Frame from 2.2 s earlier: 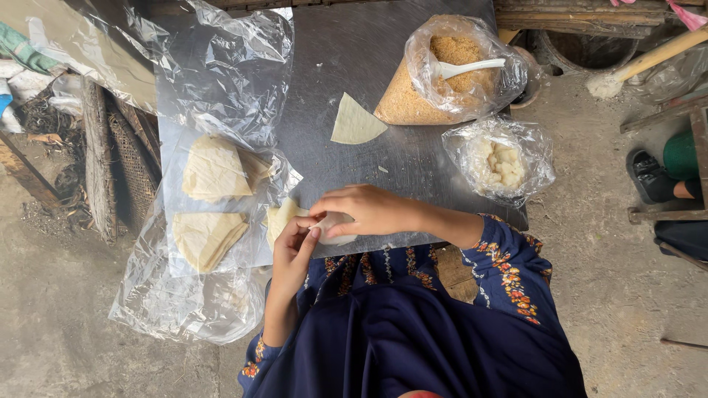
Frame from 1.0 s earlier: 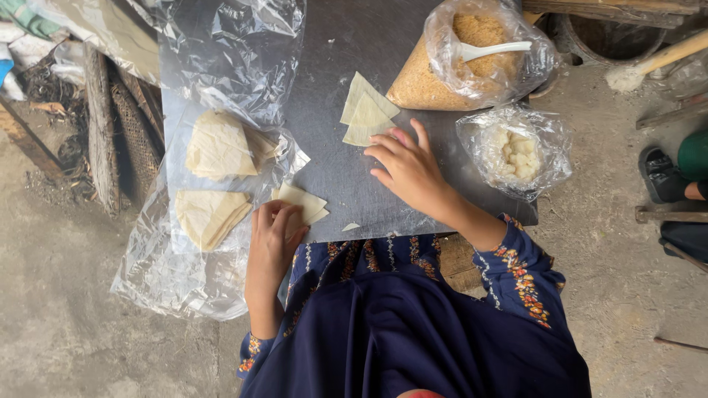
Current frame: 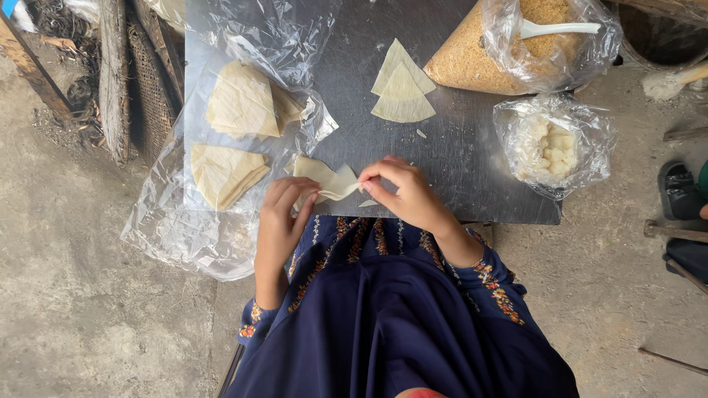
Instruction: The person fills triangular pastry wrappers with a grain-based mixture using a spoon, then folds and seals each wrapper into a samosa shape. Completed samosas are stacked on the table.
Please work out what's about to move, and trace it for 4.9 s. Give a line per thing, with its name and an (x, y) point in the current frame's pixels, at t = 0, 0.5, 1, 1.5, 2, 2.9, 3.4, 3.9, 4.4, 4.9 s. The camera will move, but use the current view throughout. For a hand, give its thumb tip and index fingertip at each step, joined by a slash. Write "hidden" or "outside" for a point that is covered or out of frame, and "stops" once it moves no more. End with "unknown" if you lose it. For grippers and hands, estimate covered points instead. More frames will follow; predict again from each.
thin triangular pastry wrapper: (341, 184) (360, 182) (377, 186) (439, 114) (395, 116) (397, 124) (400, 120) stops
thin triangular pastry wrapper: hidden (352, 191) (353, 192) (318, 182) (325, 183) (339, 188) (369, 177) (387, 159) (396, 140) (397, 150)
left hand: (314, 198)/(315, 191) (339, 187)/(347, 184) (337, 187)/(342, 188) (284, 182)/(292, 182) (314, 185)/(313, 184) (333, 190)/(330, 189) (349, 172)/(349, 174) (366, 150)/(367, 142) (373, 150)/(373, 145) (337, 200)/(335, 182)
right hand: (365, 186)/(363, 182) (369, 187)/(369, 169) (387, 175)/(382, 173) (450, 105)/(448, 102) (377, 144)/(383, 133) (400, 154)/(411, 141) (383, 183)/(382, 170) (413, 158)/(410, 151) (414, 157)/(416, 151) (425, 182)/(432, 161)

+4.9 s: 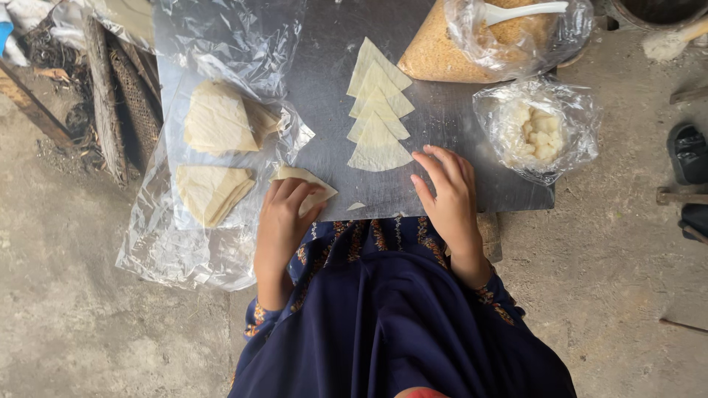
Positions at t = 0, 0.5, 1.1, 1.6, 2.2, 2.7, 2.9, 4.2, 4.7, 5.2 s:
thin triangular pastry wrapper: hidden hidden (335, 184) (340, 188) (334, 195) (302, 196) (293, 195) (375, 161) stops
thin triangular pastry wrapper: hidden hidden hidden hidden (364, 191) (396, 182) (360, 194) (353, 213) stops
thin triangular pastry wrapper: (306, 185) (304, 190) (343, 184) (346, 188) (361, 192) (394, 184) (360, 195) (355, 215) (355, 215) (343, 211)
left hand: (324, 204)/(319, 187) (294, 211)/(291, 203) (351, 215)/(345, 205) (340, 206)/(343, 199) (323, 204)/(324, 200) (279, 199)/(276, 199) (274, 196)/(273, 197) (357, 174)/(348, 175) (357, 182)/(346, 169) (328, 200)/(320, 194)
right hand: (411, 177)/(414, 156) (380, 197)/(377, 186) (356, 212)/(356, 190) (353, 213)/(356, 197) (382, 187)/(374, 184) (415, 175)/(406, 171) (364, 208)/(365, 202) (399, 171)/(399, 167) (405, 188)/(401, 175) (388, 199)/(385, 183)

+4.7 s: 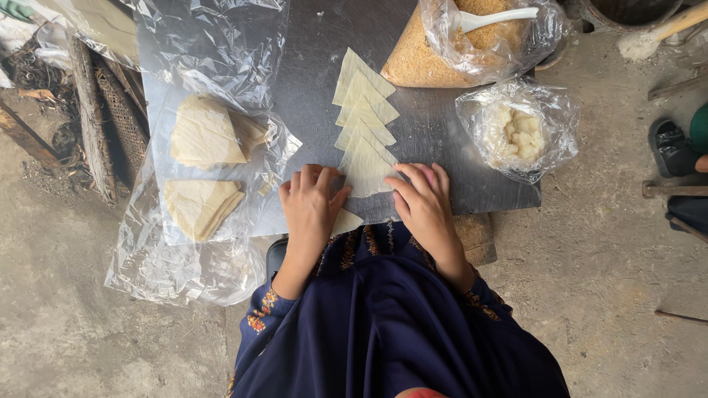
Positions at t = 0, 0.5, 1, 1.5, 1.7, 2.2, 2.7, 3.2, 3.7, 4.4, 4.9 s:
thin triangular pastry wrapper: (347, 221) (347, 221) (343, 207) (338, 188) (344, 189) (341, 184) (376, 195) (423, 172) (364, 180) (371, 191) (371, 184)
thin triangular pastry wrapper: (346, 222) (334, 218) (342, 210) (337, 188) (343, 187) (338, 183) (335, 210) (286, 211) (275, 201) (287, 208) (287, 208)
left hand: (347, 189)/(335, 176) (318, 208)/(311, 202) (331, 203)/(327, 185) (334, 199)/(330, 178) (343, 209)/(335, 184) (351, 205)/(346, 200) (304, 212)/(300, 205) (263, 204)/(262, 200) (328, 213)/(326, 201) (351, 213)/(349, 206) (285, 226)/(282, 211)
right hand: (394, 193)/(390, 180) (378, 204)/(374, 189) (358, 206)/(364, 197) (344, 213)/(346, 197) (355, 201)/(353, 192) (360, 197)/(352, 195) (404, 176)/(394, 174) (431, 169)/(425, 166) (362, 209)/(360, 199) (389, 208)/(394, 205) (394, 206)/(396, 200)

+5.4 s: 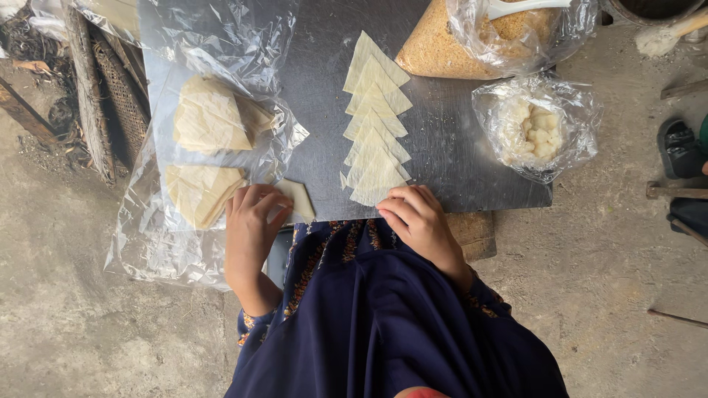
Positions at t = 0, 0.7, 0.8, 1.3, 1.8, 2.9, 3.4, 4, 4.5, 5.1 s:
thin triangular pastry wrapper: (297, 201) (366, 223) (364, 230) (383, 190) (384, 197) stops
left hand: (288, 212)/(286, 202) (357, 223)/(358, 210) (365, 225)/(366, 210) (365, 209)/(366, 201) (364, 221)/(367, 213) (363, 223)/(365, 212) (361, 222)/(363, 212) (362, 228)/(361, 219) (368, 222)/(360, 214) (373, 207)/(356, 166)
right hand: (382, 211)/(382, 203) (362, 220)/(368, 201) (369, 211)/(373, 203) (394, 204)/(394, 199) (392, 225)/(391, 218) (537, 137)/(521, 124) (561, 142)/(542, 130) (415, 195)/(379, 182) (423, 184)/(379, 174) (422, 172)/(382, 156)

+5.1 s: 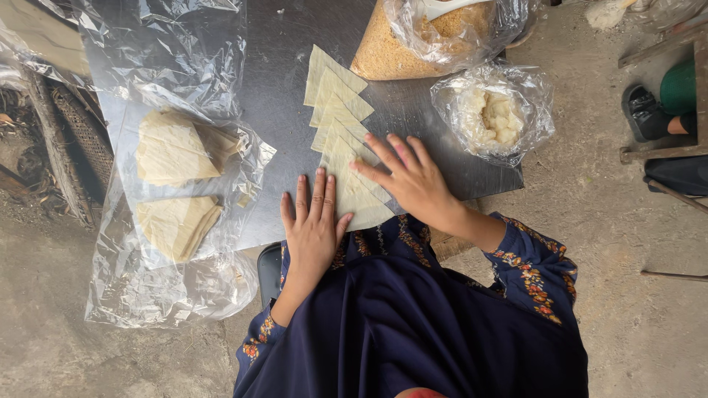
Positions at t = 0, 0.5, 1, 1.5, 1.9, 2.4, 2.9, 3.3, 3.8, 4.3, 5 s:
right hand: (394, 171)/(352, 161) (396, 177)/(354, 167) (385, 176)/(344, 180) (362, 182)/(337, 165) (353, 168)/(341, 132) (357, 160)/(341, 126) (357, 137)/(339, 111) (358, 149)/(337, 122) (360, 145)/(335, 131) (361, 130)/(331, 112) (362, 112)/(328, 99)

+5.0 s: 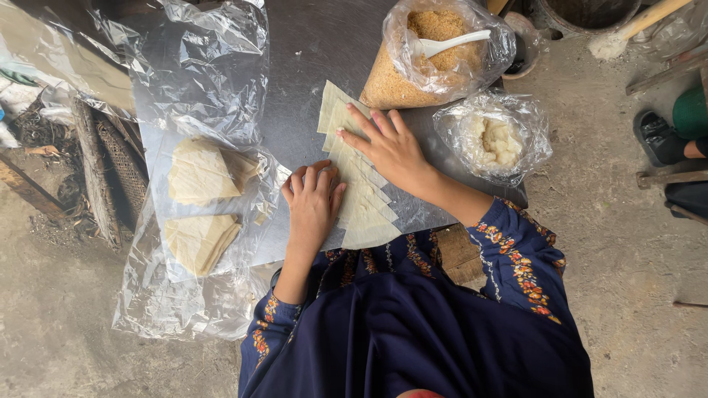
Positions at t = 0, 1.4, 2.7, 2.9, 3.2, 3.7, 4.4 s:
left hand: (344, 184)/(332, 170) (339, 157)/(335, 129) stops
right hand: (371, 140)/(340, 129) (352, 118)/(331, 113) (371, 115)/(344, 90) (370, 122)/(335, 103) (369, 114)/(337, 87) (346, 103)/(317, 77) (319, 78)/(317, 78)

